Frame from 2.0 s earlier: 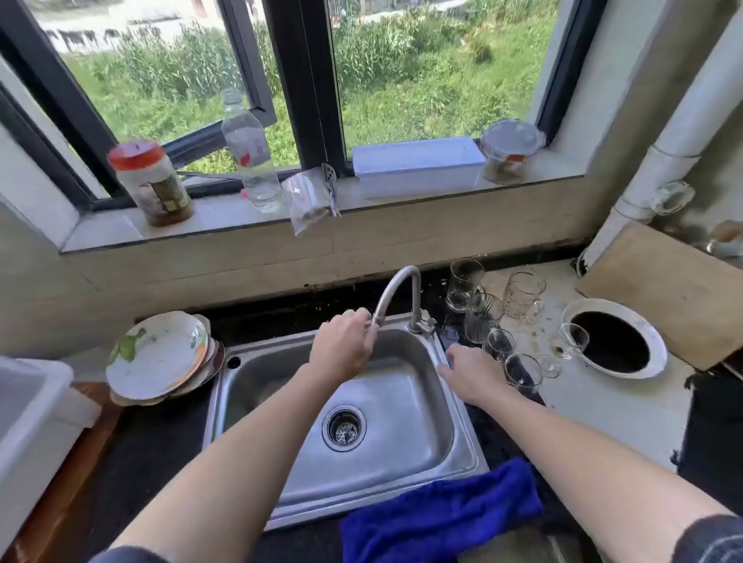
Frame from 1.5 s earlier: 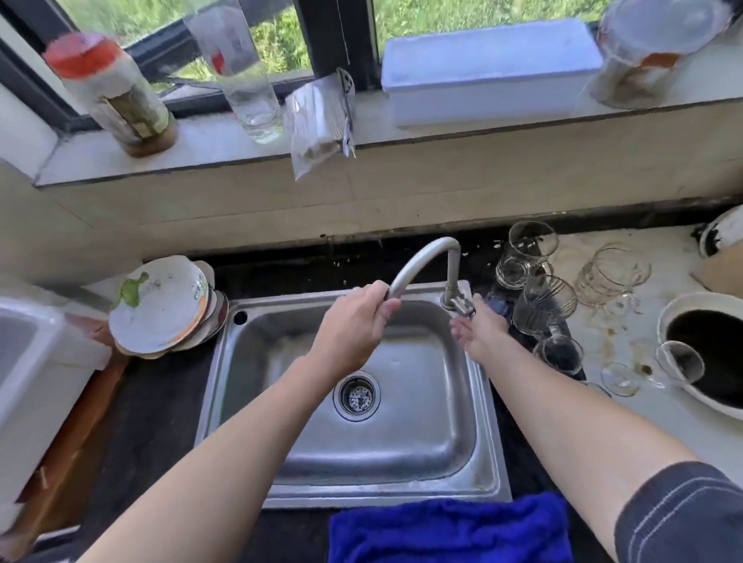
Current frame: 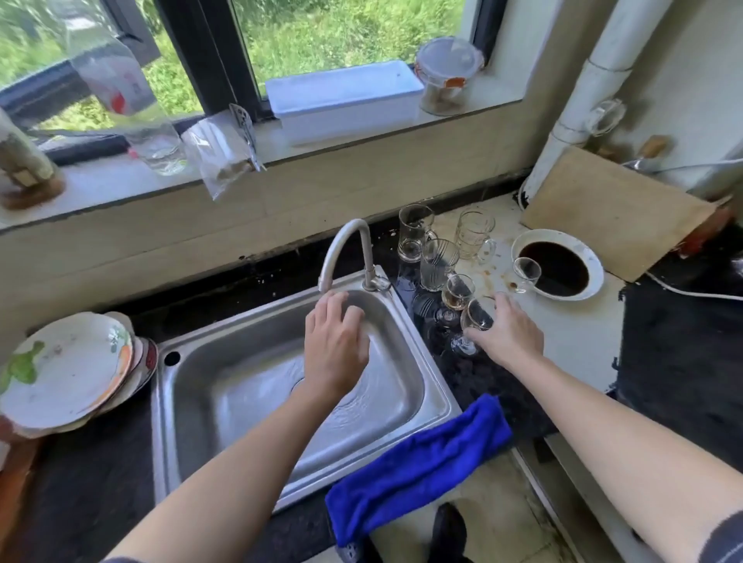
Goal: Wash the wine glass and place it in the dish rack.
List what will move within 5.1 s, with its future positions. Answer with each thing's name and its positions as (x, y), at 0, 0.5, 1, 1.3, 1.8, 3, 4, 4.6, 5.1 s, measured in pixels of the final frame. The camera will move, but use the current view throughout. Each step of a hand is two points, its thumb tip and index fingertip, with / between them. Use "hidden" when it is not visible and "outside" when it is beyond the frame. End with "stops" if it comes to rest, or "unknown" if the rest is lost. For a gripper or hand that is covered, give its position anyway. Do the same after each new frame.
clear stemmed wine glass: (476, 322) (391, 332) (331, 362) (333, 360) (315, 366) (332, 355) (314, 333) (330, 328) (324, 335)
left hand: (354, 330)/(353, 324) (314, 403)/(310, 399) (304, 394)/(295, 391) (306, 389)/(303, 383) (297, 393)/(300, 393) (310, 380)/(315, 381) (287, 358)/(288, 356) (301, 329)/(301, 324) (297, 342)/(300, 330)
right hand: (462, 330)/(493, 297) (383, 347)/(401, 309) (304, 350)/(336, 342) (302, 339)/(334, 335) (313, 353)/(301, 320) (313, 332)/(328, 322) (322, 328)/(329, 327) (335, 331)/(317, 322) (341, 326)/(323, 322)

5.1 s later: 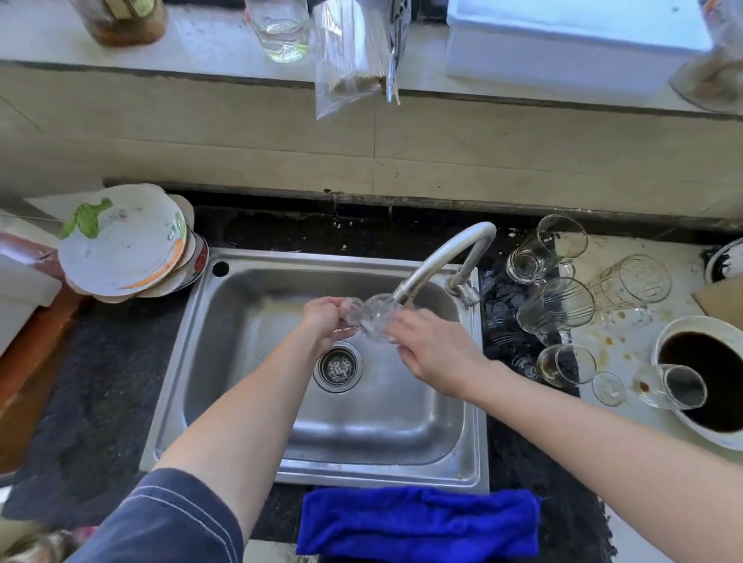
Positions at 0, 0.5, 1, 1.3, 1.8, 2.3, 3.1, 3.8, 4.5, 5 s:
clear stemmed wine glass: (376, 317) (379, 304) (364, 340) (369, 331) (375, 328) (377, 327) (373, 325) (372, 336) (373, 312) (375, 327)
left hand: (344, 316)/(353, 305) (354, 308)/(359, 308) (351, 327)/(354, 326) (353, 333)/(353, 336) (350, 338)/(356, 341) (356, 344)/(360, 346) (345, 336)/(348, 339) (326, 324)/(328, 325) (326, 305)/(326, 308) (331, 321)/(331, 323)
right hand: (399, 341)/(381, 323) (365, 326)/(372, 323) (402, 374)/(382, 362) (385, 362)/(390, 356) (387, 362)/(375, 342) (367, 360)/(359, 332) (362, 357)/(356, 325) (375, 338)/(392, 349) (366, 303)/(371, 300) (376, 292)/(375, 315)

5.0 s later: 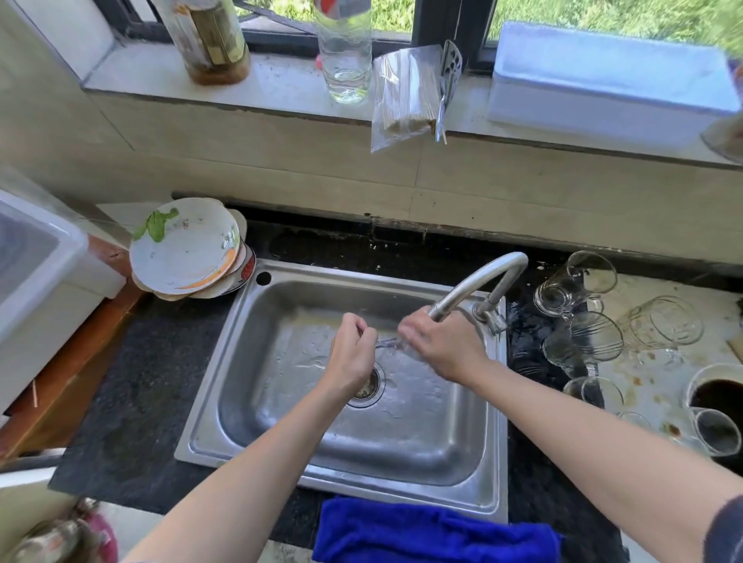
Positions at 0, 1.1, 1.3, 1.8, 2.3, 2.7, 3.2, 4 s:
clear stemmed wine glass: (406, 342) (417, 320) (418, 320) (422, 347) (416, 346) (432, 330) (458, 334) (461, 355)
left hand: (366, 332)/(366, 334) (374, 336)/(368, 338) (372, 337)/(366, 339) (363, 336)/(362, 339) (363, 322)/(361, 326) (399, 317)/(381, 304) (427, 329)/(411, 322) (424, 328)/(427, 338)
right hand: (410, 309)/(407, 331) (458, 296)/(423, 308) (473, 294)/(432, 297) (409, 315)/(409, 326) (399, 328)/(409, 336) (421, 347)/(431, 313) (449, 358)/(464, 308) (450, 376)/(461, 331)

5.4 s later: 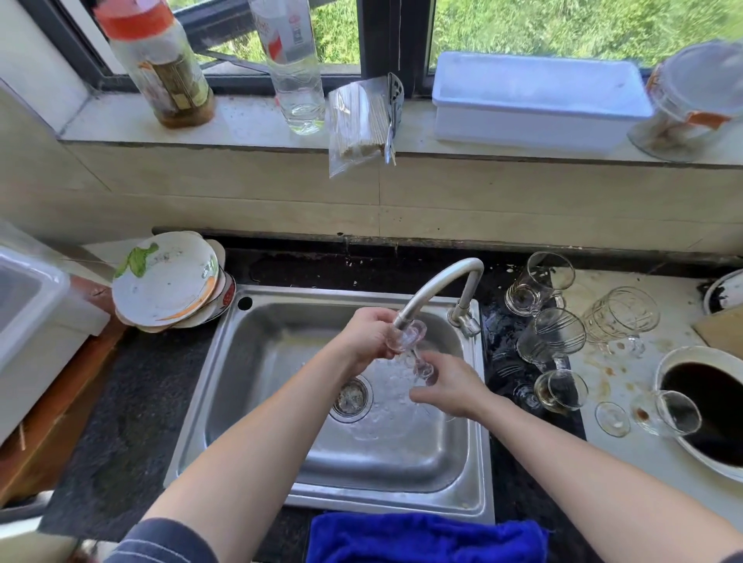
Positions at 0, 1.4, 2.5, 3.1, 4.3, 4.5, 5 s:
clear stemmed wine glass: (418, 363) (495, 428) hidden hidden hidden hidden hidden
left hand: (397, 345)/(411, 331) (404, 383)/(403, 392) outside unknown
right hand: (409, 393)/(415, 376) (478, 406)/(477, 414) unknown

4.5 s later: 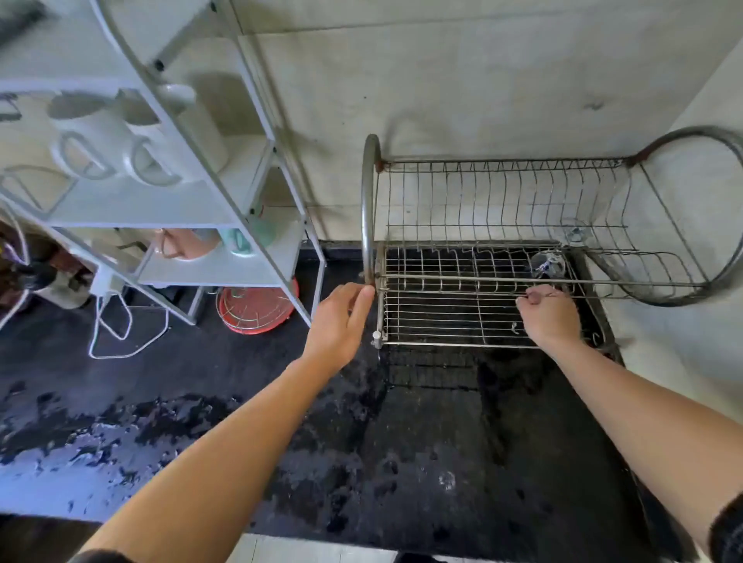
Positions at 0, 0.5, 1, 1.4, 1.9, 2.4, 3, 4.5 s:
left hand: (370, 285)/(368, 311) (34, 489)/(47, 482) outside outside outside outside outside outside
right hand: (520, 299)/(525, 300) (243, 412)/(250, 405) outside outside outside outside outside outside

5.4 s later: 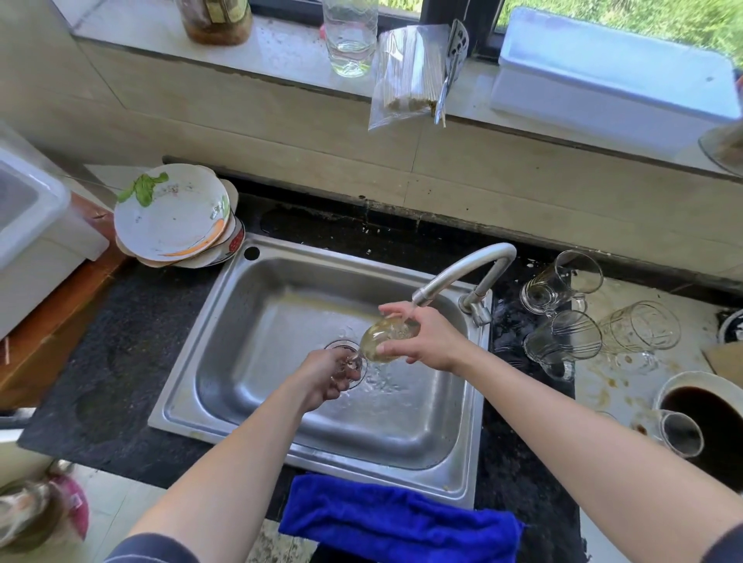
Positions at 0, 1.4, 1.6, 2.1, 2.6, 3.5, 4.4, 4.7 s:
clear stemmed wine glass: (382, 341) (393, 325) (393, 319) (391, 319) (390, 325) (383, 332) stops
left hand: (349, 355)/(356, 359) (372, 323)/(381, 315) (377, 305)/(381, 305) (368, 310)/(373, 311) (358, 332)/(364, 323) (352, 340)/(360, 336) (348, 342)/(342, 330) (351, 346)/(351, 339)
right hand: (376, 348)/(379, 314) (401, 350)/(390, 333) (398, 346)/(389, 318) (401, 342)/(394, 309) (398, 351)/(391, 321) (372, 352)/(368, 330) (385, 327)/(380, 332) (380, 324)/(374, 338)

